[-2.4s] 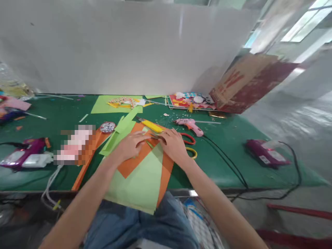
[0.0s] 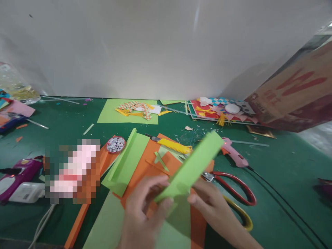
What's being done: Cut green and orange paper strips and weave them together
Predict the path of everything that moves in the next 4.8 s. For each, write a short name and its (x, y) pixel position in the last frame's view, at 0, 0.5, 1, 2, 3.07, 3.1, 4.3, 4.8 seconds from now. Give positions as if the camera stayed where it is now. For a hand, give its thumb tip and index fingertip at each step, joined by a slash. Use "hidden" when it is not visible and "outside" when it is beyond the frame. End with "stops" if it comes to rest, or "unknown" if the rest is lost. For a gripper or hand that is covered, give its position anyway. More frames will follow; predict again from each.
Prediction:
wide green paper strip: (190, 171) (181, 167) (161, 138) (154, 135) stops
narrow green paper strip: (123, 154) (123, 154) (123, 154) (182, 174) (174, 170) (174, 170) (170, 179) (170, 179)
orange paper strip: (83, 211) (83, 211) (85, 208) (87, 203) (108, 183) (117, 187) (161, 176) (161, 176)
left hand: (167, 196)/(165, 180) (111, 169)/(115, 168) (107, 178)/(114, 170) (82, 200)/(77, 187) (100, 209)/(102, 205) (108, 209)/(110, 204) unknown
right hand: (182, 191)/(173, 191) (172, 177)/(191, 194) (160, 146)/(176, 154) (177, 177)/(192, 191) (176, 169)/(184, 181) (177, 169)/(184, 180) (122, 244)/(126, 217) unknown

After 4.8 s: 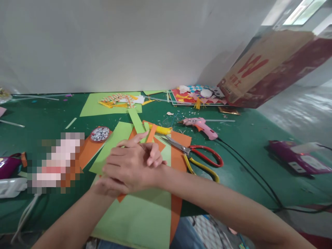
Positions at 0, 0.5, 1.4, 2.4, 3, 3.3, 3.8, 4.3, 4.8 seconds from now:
narrow green paper strip: (147, 129) (147, 129) (147, 129) (147, 129) (147, 129) (147, 129) (147, 129) (154, 153) (154, 156)
orange paper strip: (151, 137) (151, 137) (151, 137) (151, 137) (151, 137) (151, 137) (151, 137) (146, 158) (147, 159)

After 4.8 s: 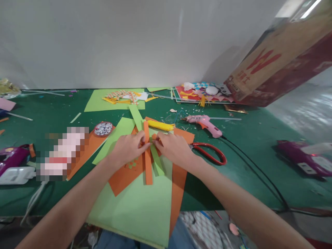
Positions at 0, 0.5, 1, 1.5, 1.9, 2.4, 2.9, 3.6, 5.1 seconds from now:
narrow green paper strip: (155, 152) (154, 152) (153, 150) (154, 133) (158, 120) (153, 130) (151, 139) (152, 142) (152, 142)
left hand: (148, 143)/(142, 143) (145, 144)/(143, 143) (145, 143)/(144, 143) (144, 143)/(143, 142) (145, 142)/(143, 142) (143, 142)/(142, 145) (148, 144)/(146, 146) (153, 154)/(150, 151) (154, 155)/(150, 151)
right hand: (156, 140)/(158, 141) (153, 142)/(152, 140) (153, 142)/(152, 146) (157, 132)/(160, 138) (161, 127)/(166, 134) (156, 131)/(158, 136) (154, 141)/(156, 144) (155, 140)/(157, 144) (165, 129)/(161, 125)

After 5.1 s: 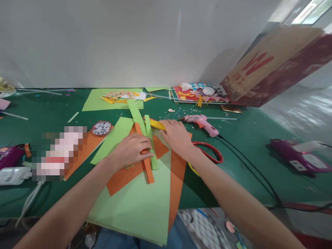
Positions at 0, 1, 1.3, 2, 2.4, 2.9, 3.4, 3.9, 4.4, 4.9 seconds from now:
narrow green paper strip: (151, 142) (151, 142) (152, 144) (151, 143) (152, 142) (146, 135) (145, 133) (146, 134) (147, 135) (146, 133)
orange paper strip: (145, 154) (145, 154) (145, 154) (145, 154) (145, 154) (142, 152) (142, 153) (142, 155) (142, 156) (138, 158)
yellow utility knife: (158, 124) (163, 112) (152, 124) (159, 114) (159, 114) (159, 113) (176, 109) (182, 160) (180, 160) (169, 167)
left hand: (153, 154)/(149, 151) (156, 158)/(152, 147) (156, 157)/(151, 149) (155, 158)/(152, 153) (158, 175)/(158, 150) (155, 161)/(150, 142) (150, 149)/(149, 145) (151, 152)/(151, 145) (155, 163)/(156, 144) (150, 147)/(151, 149)
right hand: (163, 129)/(159, 125) (164, 121)/(161, 117) (158, 130)/(157, 118) (164, 123)/(165, 111) (164, 122)/(166, 111) (164, 121)/(165, 111) (176, 130)/(169, 118) (189, 164)/(184, 154) (189, 165)/(185, 154) (179, 171)/(174, 161)

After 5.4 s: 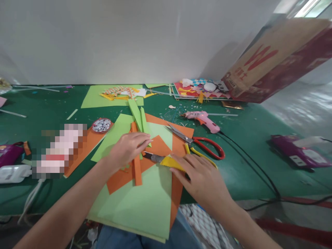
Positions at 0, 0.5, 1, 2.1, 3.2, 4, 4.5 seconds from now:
yellow utility knife: (167, 161) (182, 172) (188, 170) (176, 177) (177, 178) (172, 175) (171, 174)
left hand: (151, 141)/(151, 141) (149, 145)/(151, 149) (150, 149)/(153, 148) (151, 151)/(151, 152) (153, 154)/(151, 153) (155, 155)/(152, 151) (150, 150)/(149, 153)
right hand: (174, 166)/(171, 156) (192, 179)/(188, 166) (197, 176)/(193, 163) (183, 184)/(178, 171) (185, 182)/(176, 171) (176, 180)/(169, 167) (175, 178)/(168, 165)

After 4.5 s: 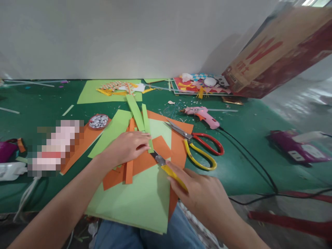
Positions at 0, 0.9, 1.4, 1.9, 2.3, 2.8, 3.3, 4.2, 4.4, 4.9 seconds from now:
narrow green paper strip: (148, 128) (147, 128) (149, 131) (149, 131) (154, 136) (155, 145) stops
orange paper strip: (130, 153) (130, 153) (129, 155) (129, 156) (132, 136) stops
yellow utility knife: (169, 170) (168, 160) (171, 168) (172, 167) (177, 176) (181, 187) (180, 187) (178, 181) stops
left hand: (148, 146)/(147, 149) (148, 147)/(148, 148) (152, 154)/(153, 149) (152, 153)/(154, 152) (155, 156)/(156, 159) (163, 160)/(160, 153) (160, 167)/(158, 150) (161, 169)/(158, 150) (158, 161)/(158, 151) (148, 156)/(155, 152)
right hand: (173, 175)/(167, 161) (170, 166)/(165, 153) (175, 171)/(169, 160) (176, 171)/(169, 160) (181, 179)/(172, 166) (188, 194)/(177, 178) (187, 191)/(177, 178) (182, 184)/(173, 172) stops

